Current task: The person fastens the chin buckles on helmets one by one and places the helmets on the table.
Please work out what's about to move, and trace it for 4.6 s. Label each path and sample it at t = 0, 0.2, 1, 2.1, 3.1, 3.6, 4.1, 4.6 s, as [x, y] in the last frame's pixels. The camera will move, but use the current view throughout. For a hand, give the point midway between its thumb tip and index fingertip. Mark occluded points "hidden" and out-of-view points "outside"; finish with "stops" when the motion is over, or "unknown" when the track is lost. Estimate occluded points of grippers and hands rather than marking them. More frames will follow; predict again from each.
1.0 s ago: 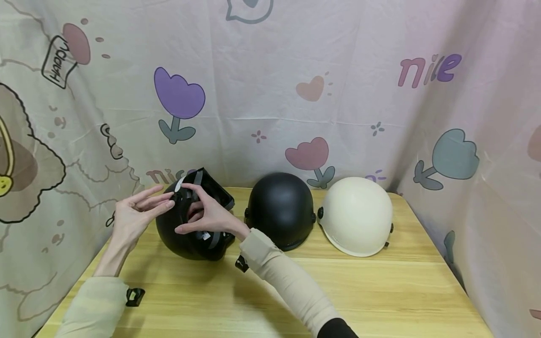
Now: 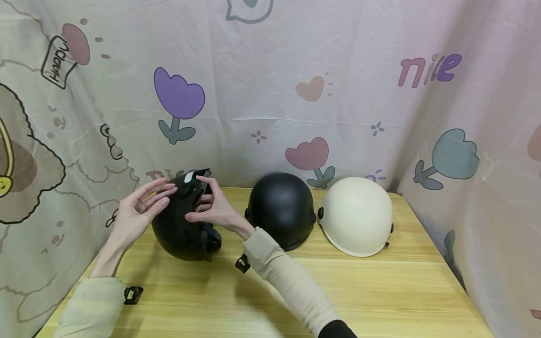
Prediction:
black helmet: [186, 216] [183, 216] [183, 213] [186, 211] [192, 211] [193, 211] [198, 213] [199, 214]
left hand: [159, 191] [158, 191] [151, 195] [158, 198] [162, 198] [167, 198] [177, 200] [156, 202]
right hand: [184, 196] [186, 195] [197, 190] [204, 189] [207, 192] [209, 192] [217, 190] [220, 195]

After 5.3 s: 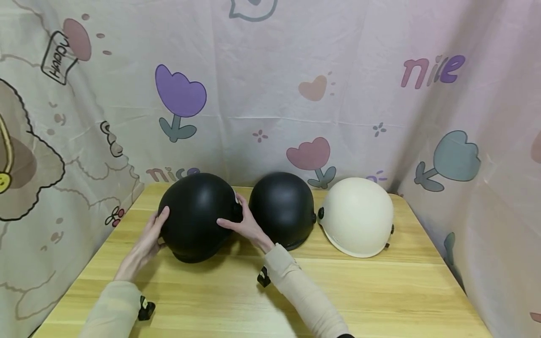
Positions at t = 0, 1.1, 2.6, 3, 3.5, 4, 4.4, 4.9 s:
left hand: [156, 210] [158, 206] [174, 213] unknown
right hand: [220, 206] [219, 216] stops

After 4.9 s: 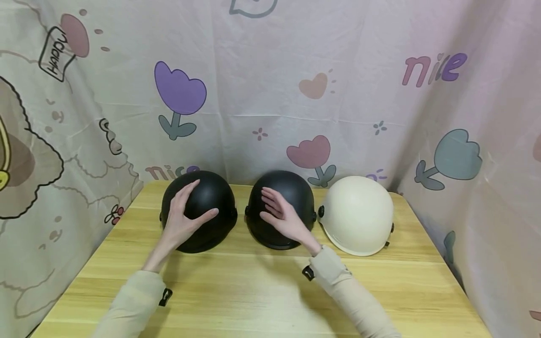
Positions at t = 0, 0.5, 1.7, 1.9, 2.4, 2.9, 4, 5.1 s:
left hand: [200, 197] [223, 198] [254, 205] [254, 206] [250, 209] [250, 208] [245, 207] [239, 200]
right hand: [256, 202] [294, 195] [301, 206] [300, 207] [301, 208] [301, 208] [301, 206] [303, 202]

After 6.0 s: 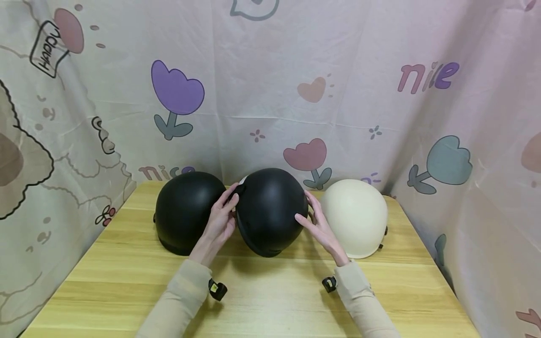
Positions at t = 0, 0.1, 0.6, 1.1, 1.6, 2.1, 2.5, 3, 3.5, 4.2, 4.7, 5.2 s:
black helmet: [271, 211] [270, 211] [268, 210] [267, 209] [272, 212] [274, 215] [275, 214] [278, 214] [279, 212] [280, 220] [279, 218] [275, 220]
left hand: [230, 189] [230, 187] [230, 181] [239, 182] [247, 183] [252, 183] [256, 184] [256, 186] [248, 200] [257, 221] [251, 223] [244, 222]

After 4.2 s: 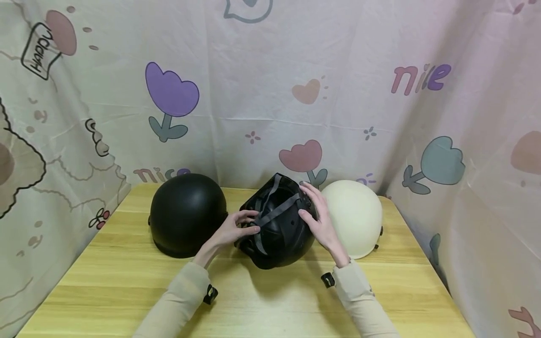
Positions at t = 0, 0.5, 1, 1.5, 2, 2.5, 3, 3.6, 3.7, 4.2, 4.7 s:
left hand: [252, 222] [246, 225] [239, 224] [234, 219] [232, 215] [233, 214] [237, 216] [237, 220] [237, 220] [234, 217] [228, 208]
right hand: [295, 199] [295, 203] [295, 212] [294, 218] [294, 219] [278, 217] [258, 218] [253, 221] [258, 219] [271, 206] [272, 210]

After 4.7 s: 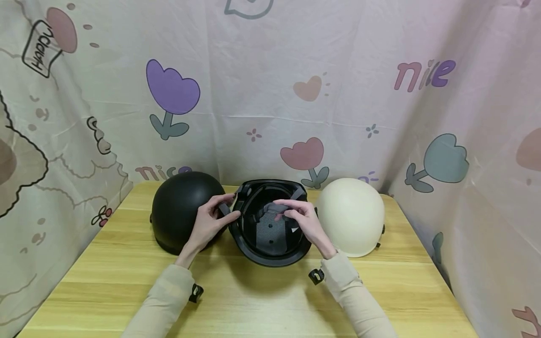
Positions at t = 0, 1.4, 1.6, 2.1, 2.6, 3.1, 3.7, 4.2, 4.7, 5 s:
left hand: [229, 206] [205, 195] [207, 194] [240, 204] [251, 213] [254, 211] [253, 217] [254, 219] [254, 218] [254, 212]

